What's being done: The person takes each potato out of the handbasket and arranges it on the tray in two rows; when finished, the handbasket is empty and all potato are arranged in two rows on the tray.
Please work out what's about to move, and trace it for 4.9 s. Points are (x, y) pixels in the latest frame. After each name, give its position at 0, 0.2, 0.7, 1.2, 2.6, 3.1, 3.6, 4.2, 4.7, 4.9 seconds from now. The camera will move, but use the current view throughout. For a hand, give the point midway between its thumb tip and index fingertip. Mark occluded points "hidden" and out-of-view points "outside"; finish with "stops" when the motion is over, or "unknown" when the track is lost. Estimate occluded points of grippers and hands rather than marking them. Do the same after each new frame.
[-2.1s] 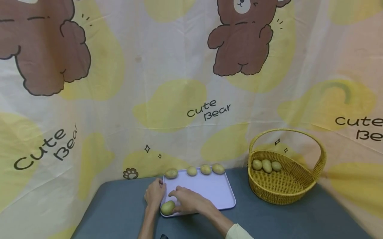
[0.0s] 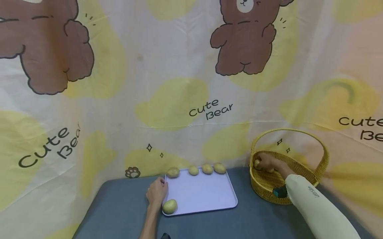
round yellow potato: (257, 163) (257, 166) (259, 166) (261, 166) (196, 204) stops
right hand: (256, 165) (254, 167) (261, 166) (254, 166) (192, 205) (191, 205) (191, 206) (193, 203) (212, 181) (230, 170)

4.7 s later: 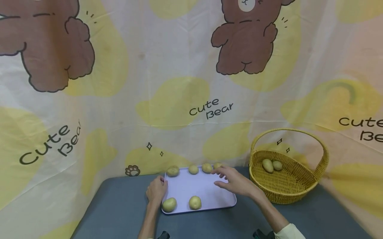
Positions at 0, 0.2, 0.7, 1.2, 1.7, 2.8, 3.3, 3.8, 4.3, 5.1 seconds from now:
oblong yellow potato: (267, 165) (267, 165) (267, 165) (267, 165) (269, 168) (260, 166) (222, 192) (211, 201) stops
right hand: (211, 180) (230, 169) (256, 154) (262, 158) (262, 165) (254, 166) (217, 194) (208, 204) (208, 203) (248, 162)

